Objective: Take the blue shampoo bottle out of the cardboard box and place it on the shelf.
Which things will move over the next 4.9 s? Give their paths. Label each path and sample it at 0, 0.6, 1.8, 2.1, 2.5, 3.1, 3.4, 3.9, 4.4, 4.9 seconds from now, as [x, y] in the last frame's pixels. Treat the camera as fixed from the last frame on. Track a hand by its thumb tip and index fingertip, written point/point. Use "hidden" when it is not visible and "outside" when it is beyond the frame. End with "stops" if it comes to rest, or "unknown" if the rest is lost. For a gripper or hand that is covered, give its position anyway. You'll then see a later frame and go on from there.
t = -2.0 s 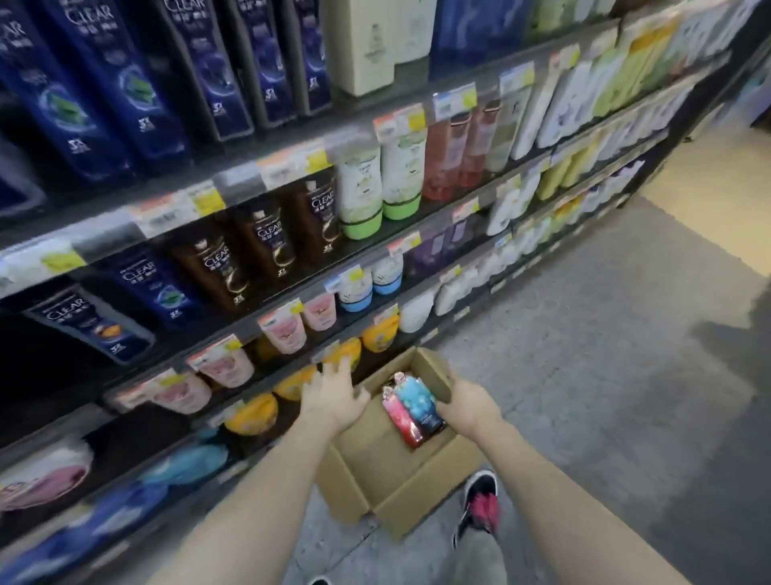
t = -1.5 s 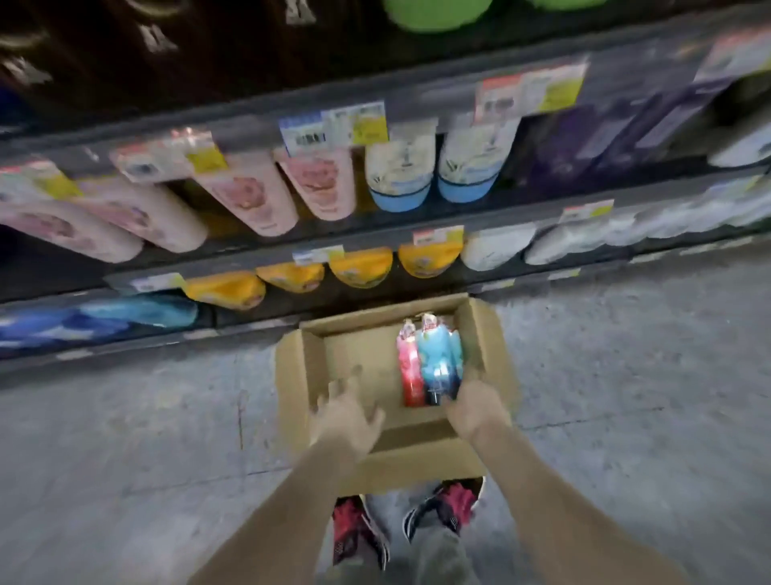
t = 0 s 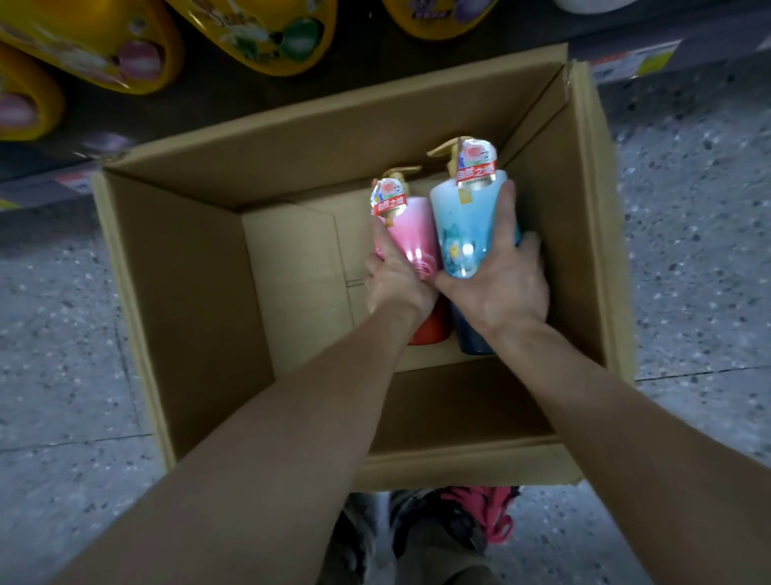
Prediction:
pink rose pump bottle: [413, 263] [396, 263] hidden hidden hidden hidden hidden hidden hidden hidden

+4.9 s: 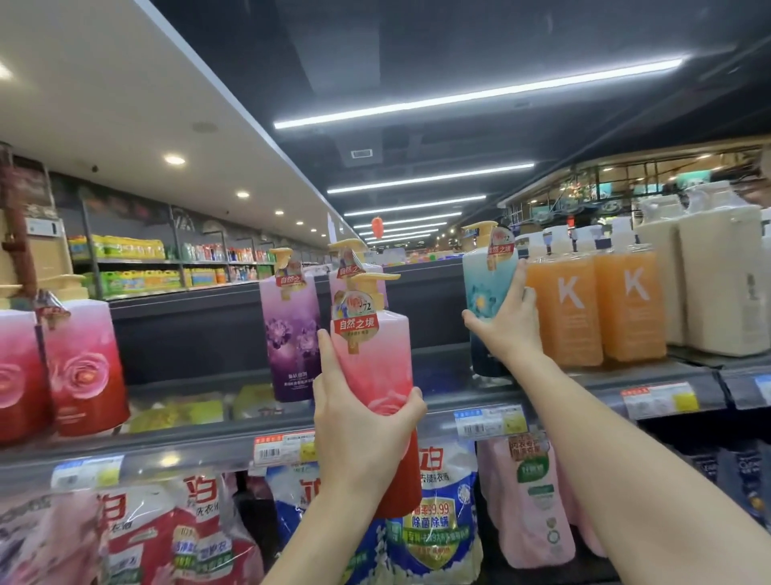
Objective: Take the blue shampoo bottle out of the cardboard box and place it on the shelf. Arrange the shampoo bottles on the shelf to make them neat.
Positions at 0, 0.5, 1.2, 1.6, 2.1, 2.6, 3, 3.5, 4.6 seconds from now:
pink rose pump bottle: [377, 404] [297, 378] [95, 354] [130, 358] [148, 355] [157, 352] [139, 356] hidden hidden
left hand: [421, 387]/[320, 326] [339, 358]/[233, 309] [150, 334]/[59, 290] [176, 339]/[104, 304] [163, 358]/[128, 311] [171, 363]/[144, 318] [230, 385]/[239, 331] outside outside
right hand: [464, 313]/[523, 257] [452, 313]/[501, 263] [119, 392]/[165, 330] [157, 382]/[194, 331] [173, 373]/[191, 341] [181, 373]/[207, 337] [243, 408]/[246, 402] outside outside

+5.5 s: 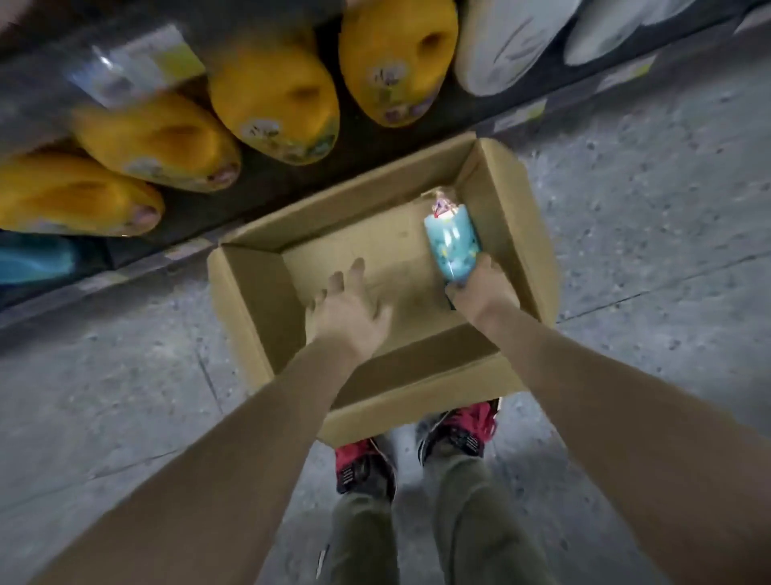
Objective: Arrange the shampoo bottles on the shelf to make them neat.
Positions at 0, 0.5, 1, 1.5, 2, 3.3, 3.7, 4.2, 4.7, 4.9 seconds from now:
blue pump shampoo bottle: [454, 247] [450, 253] [437, 260] [387, 237] hidden hidden hidden hidden hidden hidden
left hand: [385, 296]/[358, 254] [372, 310]/[358, 283] [372, 286]/[352, 251] [308, 261]/[266, 203] unknown
right hand: [449, 285]/[482, 264] [425, 261]/[468, 236] [412, 269]/[451, 236] [331, 264]/[409, 204] unknown

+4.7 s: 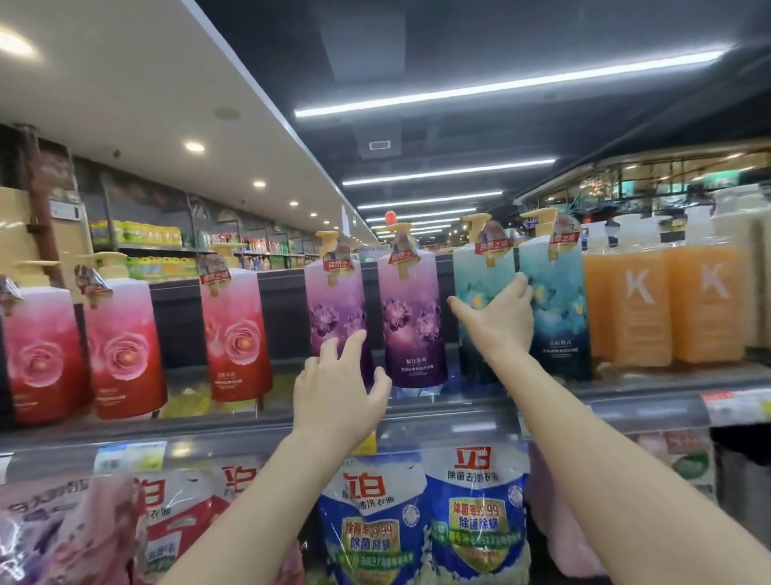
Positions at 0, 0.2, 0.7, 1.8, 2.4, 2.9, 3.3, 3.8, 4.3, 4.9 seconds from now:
purple floral pump bottle: [339, 318] [339, 318] [339, 320] [320, 325] stops
left hand: [378, 363]/[360, 325] [375, 367]/[358, 329] [338, 344]/[296, 311] [318, 365]/[292, 333] [410, 344]/[378, 329] [399, 351]/[367, 333] [482, 339]/[451, 308] [480, 345]/[462, 328] [497, 337]/[475, 306] [576, 342]/[519, 311]
right hand: [450, 297]/[517, 275] [446, 298]/[510, 277] [397, 335]/[399, 324] [334, 356]/[359, 333] [415, 351]/[443, 332] [413, 356]/[425, 347] [497, 337]/[523, 323] [495, 348]/[517, 325] [562, 319]/[577, 310] [579, 339]/[589, 301]

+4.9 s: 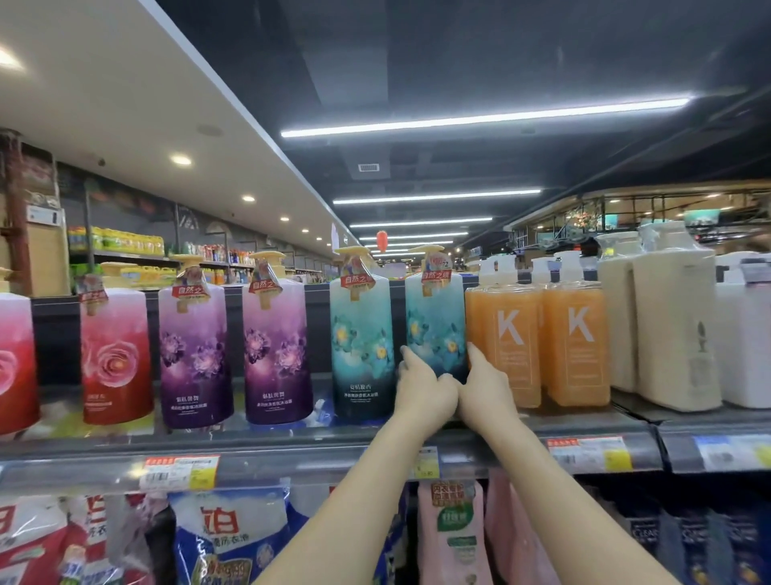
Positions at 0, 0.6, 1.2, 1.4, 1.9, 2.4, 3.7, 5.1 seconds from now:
pink rose pump bottle: [117, 352] [117, 352] [117, 352] [117, 352] [117, 352] [110, 352] [71, 358] [71, 358]
left hand: [444, 380]/[400, 345] [435, 376]/[410, 348] [316, 377]/[306, 346] [225, 394]/[215, 359] [14, 399]/[17, 365] [80, 396]/[89, 366] outside outside
right hand: [445, 377]/[466, 338] [450, 378]/[467, 346] [359, 381]/[389, 347] [252, 406]/[274, 363] [60, 399]/[93, 367] [79, 393]/[130, 359] outside/[16, 368] outside/[29, 363]

